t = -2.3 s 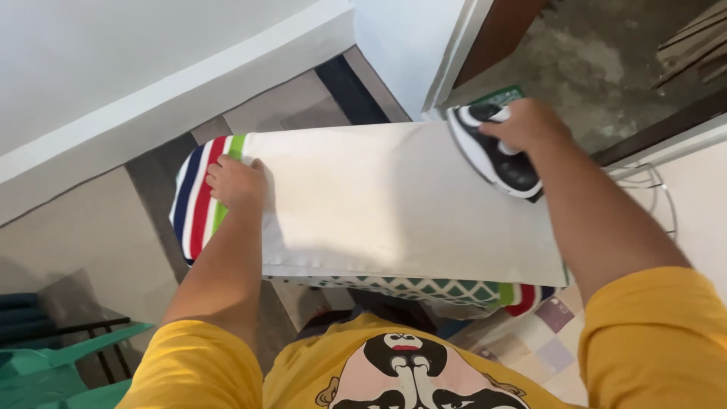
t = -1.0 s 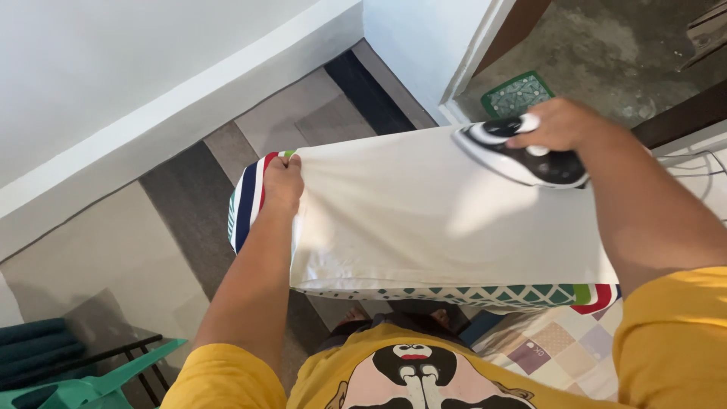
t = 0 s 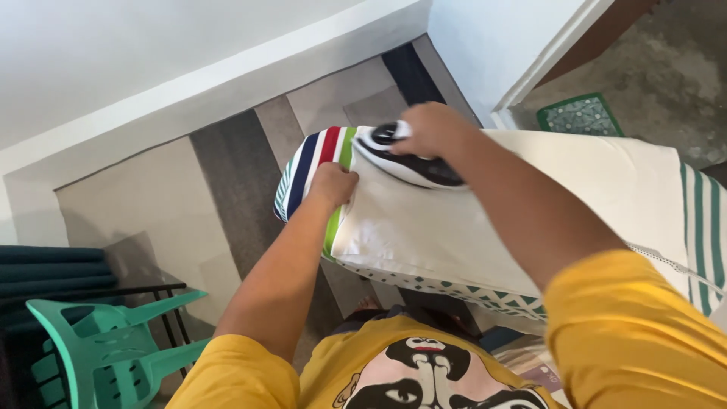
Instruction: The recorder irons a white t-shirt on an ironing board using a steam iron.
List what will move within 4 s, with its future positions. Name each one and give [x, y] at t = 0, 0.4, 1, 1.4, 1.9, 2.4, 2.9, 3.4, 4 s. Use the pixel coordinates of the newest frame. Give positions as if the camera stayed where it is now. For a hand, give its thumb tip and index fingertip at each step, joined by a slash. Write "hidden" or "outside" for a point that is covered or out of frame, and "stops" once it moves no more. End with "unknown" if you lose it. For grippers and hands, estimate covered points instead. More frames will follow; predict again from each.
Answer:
black and white steam iron: [411, 157] [428, 158] [479, 175] [634, 200] [613, 241] [615, 265] [512, 294] [565, 257] [496, 264]
white t-shirt: [500, 216] [498, 214] [515, 214] [515, 214] [515, 214] [515, 214] [538, 235] [529, 240] [526, 240]
left hand: [355, 175]/[352, 182] [354, 173]/[352, 178] [415, 165]/[410, 152] [497, 182]/[494, 150] [494, 183]/[490, 151] [459, 199]/[449, 168] [380, 222]/[361, 222] [363, 227]/[351, 230] [360, 226]/[347, 231]
right hand: [394, 155]/[412, 138] [413, 156]/[431, 137] [462, 172]/[479, 157] [627, 175]/[656, 179] [600, 233]/[617, 221] [602, 259]/[629, 253] [507, 310]/[524, 284] [554, 254]/[578, 231] [482, 275]/[500, 249]

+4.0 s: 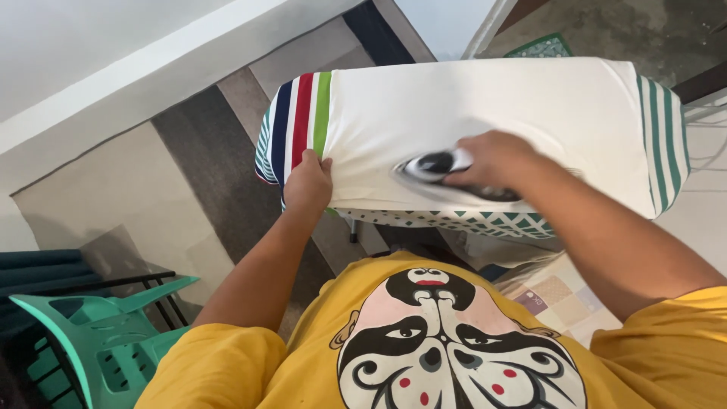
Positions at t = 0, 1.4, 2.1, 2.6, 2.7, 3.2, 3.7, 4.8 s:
black and white steam iron: [460, 176] [385, 178] [516, 144] [504, 191] [511, 184] [502, 187] [521, 98] [383, 124]
white t-shirt: [479, 134] [453, 128] [485, 119] [485, 119] [485, 119] [485, 119] [485, 119] [452, 141]
left hand: [328, 158]/[317, 167] [315, 183]/[304, 178] [412, 168]/[413, 140] [415, 179]/[417, 146] [416, 180]/[417, 146] [396, 202]/[399, 196] [384, 206]/[376, 204] [288, 117]/[284, 125]
right hand: [448, 186]/[464, 162] [374, 186]/[390, 161] [497, 142]/[523, 115] [503, 205]/[510, 179] [507, 196]/[517, 172] [494, 192]/[506, 173] [501, 87]/[525, 82] [363, 126]/[381, 104]

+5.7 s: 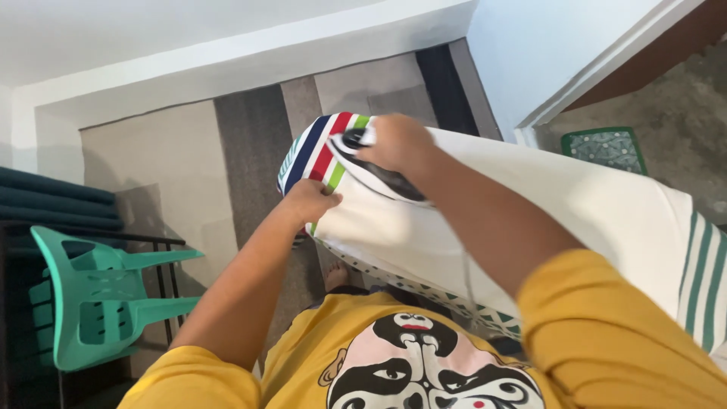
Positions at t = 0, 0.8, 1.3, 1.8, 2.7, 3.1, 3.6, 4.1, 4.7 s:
black and white steam iron: [378, 164] [436, 144] [513, 175] [697, 263] [710, 295] [717, 255] outside outside outside
white t-shirt: [483, 227] [498, 222] [512, 228] [512, 228] [518, 226] [518, 214] [519, 221] stops
left hand: [340, 195]/[327, 200] [376, 147]/[362, 156] [400, 153]/[384, 132] [547, 215]/[547, 178] [654, 190]/[665, 190] [659, 166]/[672, 170] [632, 239]/[644, 213] [632, 251]/[638, 218] [444, 169]/[408, 147]
right hand: [361, 158]/[379, 141] [415, 140]/[439, 126] [493, 167]/[515, 157] [683, 236]/[708, 248] [691, 277]/[711, 283] [694, 235]/[708, 239] [723, 225]/outside outside [670, 242]/[692, 238]

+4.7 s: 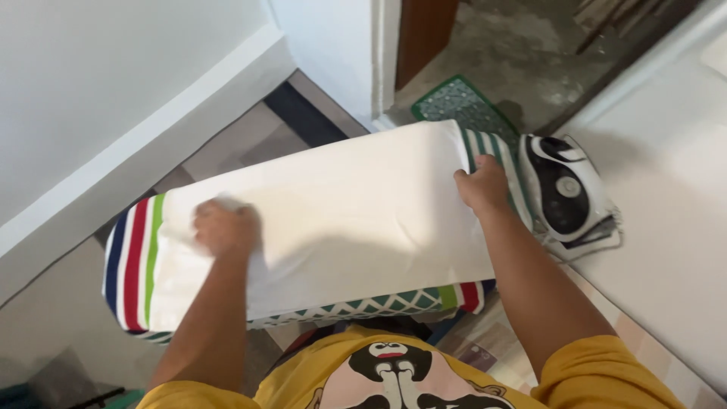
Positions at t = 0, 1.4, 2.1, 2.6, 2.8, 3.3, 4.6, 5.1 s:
white t-shirt: [329, 225] [327, 210] [345, 206] [324, 205] [320, 213] [312, 225] [311, 208] [331, 197]
left hand: [244, 209]/[201, 208] [132, 240]/[164, 210] [205, 254]/[203, 260] [174, 240]/[163, 249] [162, 237]/[153, 253] [156, 232]/[152, 240] [402, 213]/[413, 203] [453, 168]/[471, 164]
right hand: [459, 173]/[478, 160] [539, 149]/[513, 138] [505, 217]/[509, 223] [374, 206]/[368, 195] [317, 218]/[311, 209] [300, 223]/[300, 200] [451, 231]/[456, 217] [474, 248]/[491, 237]

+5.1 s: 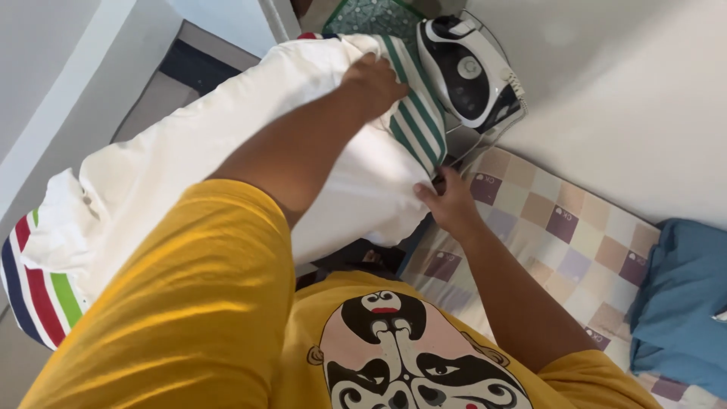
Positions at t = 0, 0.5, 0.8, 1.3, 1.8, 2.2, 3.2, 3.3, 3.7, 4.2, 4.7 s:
black and white steam iron: [468, 72] [468, 72] [468, 72] [472, 100] [378, 177] [357, 186] [413, 189] [380, 200] [352, 140] [264, 236] [287, 155]
white t-shirt: [244, 170] [247, 178] [244, 192] [244, 192] [244, 192] [244, 192] [244, 192] [244, 192] [244, 192] [244, 192] [237, 211]
left hand: [379, 102]/[400, 93] [396, 81]/[396, 61] [369, 180]/[355, 148] [376, 202]/[380, 174] [256, 167]/[250, 147] [265, 165]/[259, 145] [295, 180]/[279, 146] [291, 179]/[278, 148] [244, 190]/[223, 160] [166, 223]/[142, 200] [137, 194]/[122, 174]
right hand: [419, 186]/[436, 169] [429, 199]/[436, 204] [446, 136]/[456, 132] [474, 87]/[495, 72] [362, 180]/[386, 155] [338, 189]/[365, 167] [399, 192]/[416, 177] [367, 207]/[384, 187] [325, 129]/[355, 110] [258, 253]/[270, 221] [260, 144]/[291, 130]

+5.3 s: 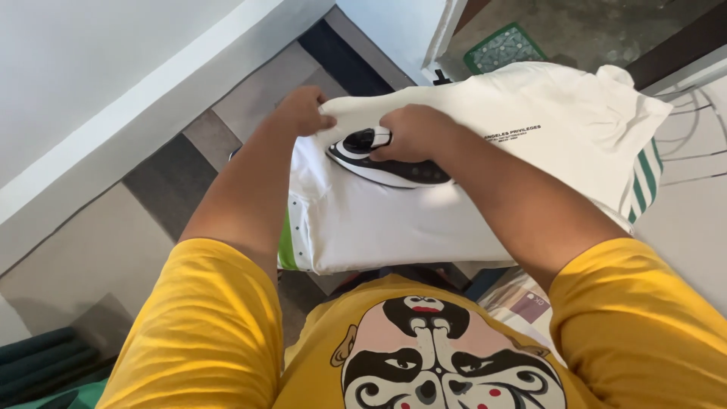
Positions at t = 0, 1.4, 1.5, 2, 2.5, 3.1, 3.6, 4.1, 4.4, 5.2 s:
black and white steam iron: [387, 158] [434, 223] [407, 219] [346, 223] [305, 229] [476, 205] [609, 231] [633, 232] [646, 223] [647, 161]
white t-shirt: [449, 170] [412, 180] [413, 180] [415, 180] [428, 177] [407, 178] stops
left hand: [333, 122]/[324, 103] [266, 212]/[256, 220] [266, 211]/[255, 215] [257, 209]/[251, 215] [219, 202]/[221, 208] [406, 174]/[398, 158] [460, 193]/[451, 153] [476, 173]/[468, 140] [485, 181]/[482, 149] [478, 190]/[473, 158]
right hand: [378, 163]/[391, 142] [416, 225]/[437, 203] [387, 219]/[412, 200] [327, 231]/[342, 208] [283, 240]/[295, 216] [454, 193]/[479, 183] [601, 214]/[623, 216] [628, 214]/[645, 209] [644, 197]/[662, 198] [663, 125]/[686, 118]

